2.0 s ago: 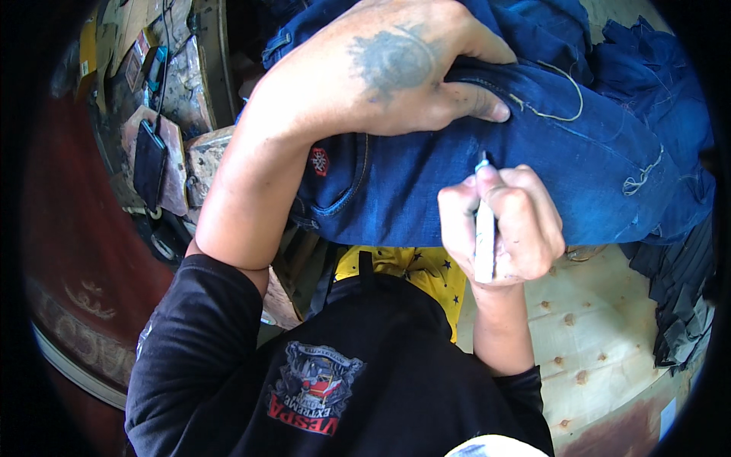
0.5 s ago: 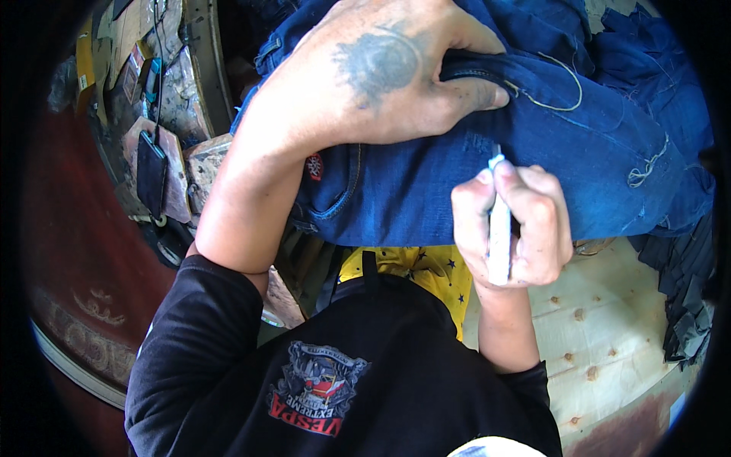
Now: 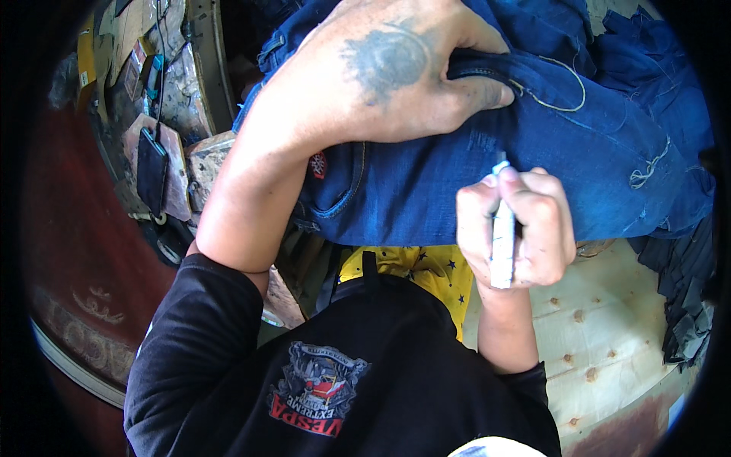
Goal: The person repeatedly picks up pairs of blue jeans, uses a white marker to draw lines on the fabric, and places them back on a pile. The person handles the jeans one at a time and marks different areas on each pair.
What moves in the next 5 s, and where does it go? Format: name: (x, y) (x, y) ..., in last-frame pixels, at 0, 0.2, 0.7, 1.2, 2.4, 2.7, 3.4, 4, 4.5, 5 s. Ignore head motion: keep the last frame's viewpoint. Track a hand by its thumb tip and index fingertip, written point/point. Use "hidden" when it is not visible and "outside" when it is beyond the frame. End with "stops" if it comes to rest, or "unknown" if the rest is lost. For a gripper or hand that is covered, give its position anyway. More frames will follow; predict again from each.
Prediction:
white marker tool: (503, 225) (500, 225) (508, 216) (513, 215) (507, 217) (513, 212) (518, 229) (522, 226) (520, 226) (529, 224)
left hand: (510, 93)/(491, 54) (496, 99)/(475, 65) (499, 108)/(483, 75) (510, 103)/(490, 79) (514, 58)/(505, 32) (517, 61)/(502, 35) (540, 77)/(517, 53) (537, 73)/(517, 47) (542, 70)/(528, 53) (521, 60)/(511, 48)
right hand: (503, 167)/(506, 177) (498, 167)/(501, 169) (505, 163)/(508, 168) (507, 161)/(511, 163) (503, 167)/(504, 170) (506, 164)/(513, 164) (511, 165)/(518, 173) (516, 170)/(522, 176) (520, 167)/(522, 176) (526, 166)/(528, 169)

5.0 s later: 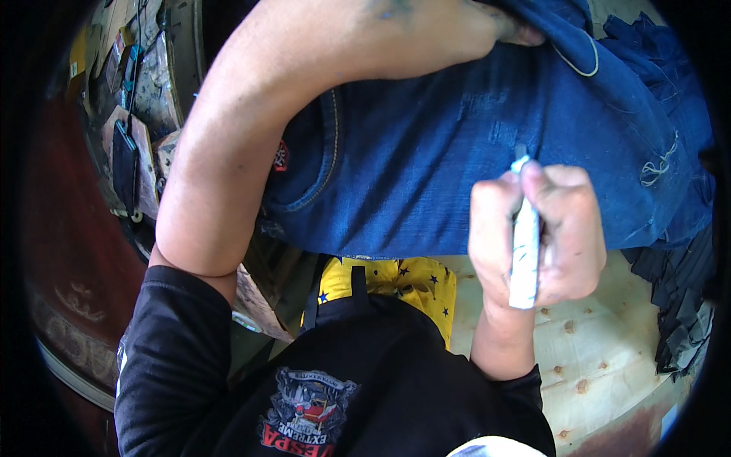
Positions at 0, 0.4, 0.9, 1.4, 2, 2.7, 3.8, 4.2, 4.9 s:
blue jeans: (468, 143) (468, 138) (468, 139) (481, 166) (503, 192) (529, 159) (520, 193) (525, 202) (512, 206)
white marker tool: (524, 233) (531, 228) (531, 226) (595, 263) (570, 380) (569, 336) (509, 404) (535, 387) (477, 429)
left hand: (515, 37)/(504, 25) (516, 42)/(511, 25) (525, 32)/(522, 20) (313, 46)/outside (260, 261)/(319, 221) (412, 214)/(434, 184) (404, 316)/(447, 276) (394, 324)/(441, 276) (379, 336)/(415, 283)
right hand: (521, 164)/(524, 166) (530, 162)/(534, 167) (522, 165)/(527, 171) (578, 229)/(569, 178) (546, 405)/(528, 331) (550, 336)/(568, 311) (500, 405)/(515, 389) (521, 388)/(532, 369) (453, 427)/(478, 426)

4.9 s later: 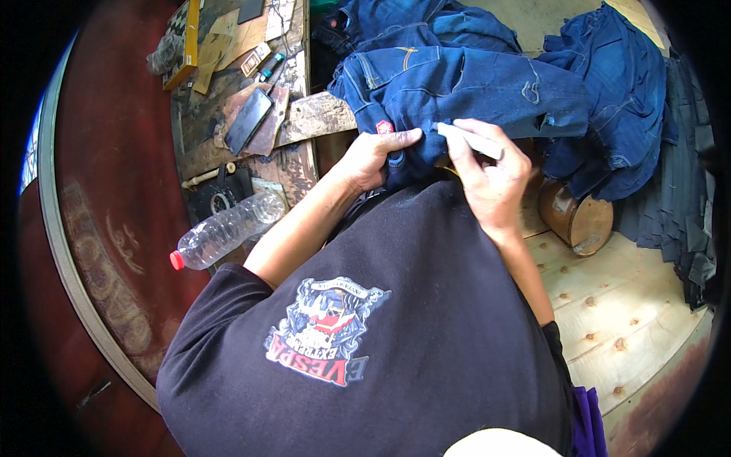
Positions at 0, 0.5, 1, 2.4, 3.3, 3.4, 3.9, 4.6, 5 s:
blue jeans: (457, 97) (455, 98) (459, 95) (655, 60) (620, 84) (630, 79) (618, 84) (489, 87) (450, 93)
white marker tool: (469, 141) (480, 148) (495, 142) hidden (607, 104) (630, 89) (561, 47) (555, 27) (567, 61)
right hand: (457, 137)/(462, 123) (461, 142)/(467, 135) (478, 138)/(482, 128) unknown

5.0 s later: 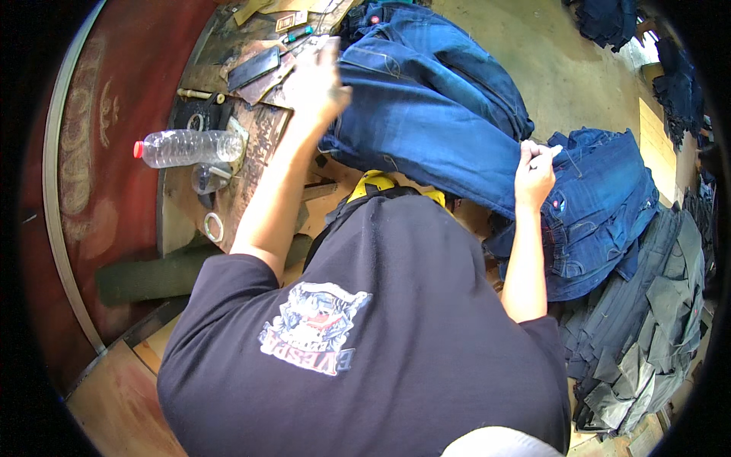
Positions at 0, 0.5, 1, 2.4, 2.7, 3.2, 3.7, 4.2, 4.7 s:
blue jeans: (428, 131) (443, 143) (444, 137) (433, 124) stops
white marker tool: (547, 155) (544, 186) (439, 164) (436, 133) (428, 150) (438, 132) (428, 147) (438, 138) (438, 139)
left hand: (348, 81)/(328, 47) (480, 104)/(452, 93) (454, 108)/(449, 88) (451, 89)/(455, 84) (449, 85)/(459, 78) (454, 85)/(450, 82) stops
right hand: (525, 146)/(533, 141) (531, 173)/(545, 169) (427, 154)/(440, 149) (435, 124)/(437, 123) (429, 141)/(431, 138) (437, 122)/(440, 120) (430, 139)/(432, 134) (434, 131)/(438, 126) (437, 129)/(440, 129)

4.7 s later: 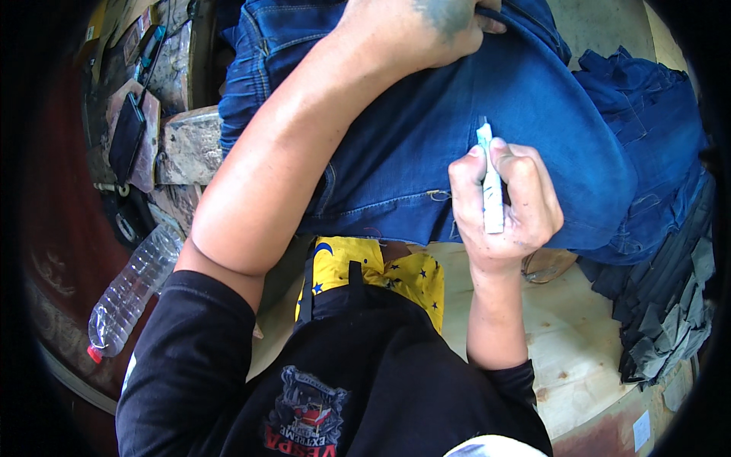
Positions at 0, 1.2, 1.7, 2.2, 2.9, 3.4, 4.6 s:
blue jeans: (457, 123) (455, 129) (460, 127) (470, 137) (467, 151) (469, 142) (477, 181)
white marker tool: (490, 179) (490, 192) (485, 204) (522, 192) (525, 219) (546, 189) (553, 210)
left hand: (493, 28)/(484, 17) (489, 25)/(478, 10) (485, 28)/(469, 18) (436, 159)/(448, 147) (453, 217)/(465, 180) (459, 203)/(456, 206) (475, 236)/(460, 241)
right hand: (482, 148)/(492, 155) (483, 161)/(493, 165) (480, 170)/(491, 180) (493, 176)/(494, 155) (499, 197)/(508, 198) (508, 177)/(515, 206) (525, 196)/(518, 212)

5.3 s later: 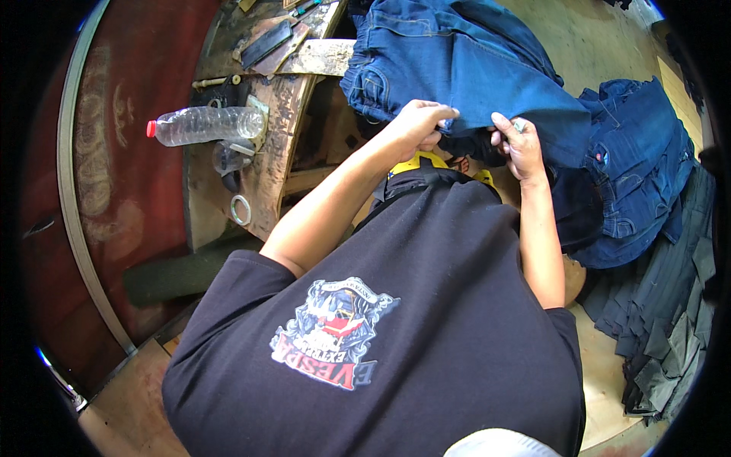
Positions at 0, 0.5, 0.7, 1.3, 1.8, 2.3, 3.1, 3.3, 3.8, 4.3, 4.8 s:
blue jeans: (463, 86) (461, 84) (462, 83) (467, 80) (498, 95) (559, 134) (450, 85) (462, 84) (469, 89) (482, 100) (481, 93)
white marker tool: (517, 126) (522, 125) (522, 125) (527, 129) (616, 151) (611, 227) (533, 77) (551, 78) (527, 133) (518, 138) (531, 97)
left hand: (452, 113)/(446, 121) (447, 110)/(445, 112) (447, 118)/(446, 112) (401, 82)/(379, 70) (451, 70)/(407, 44) (533, 118)/(526, 107) (318, 63)/(311, 61) (376, 64)/(364, 40) (522, 72)/(510, 48) (532, 92)/(523, 86) (536, 81)/(526, 74)
right hand: (494, 116)/(492, 131) (499, 115)/(495, 128) (499, 116)/(496, 128) (504, 120)/(502, 136) (604, 135)/(600, 136) (607, 217)/(609, 226) (530, 73)/(534, 75) (544, 67)/(548, 66) (525, 123)/(529, 125) (514, 128)/(521, 119) (530, 90)/(532, 83)

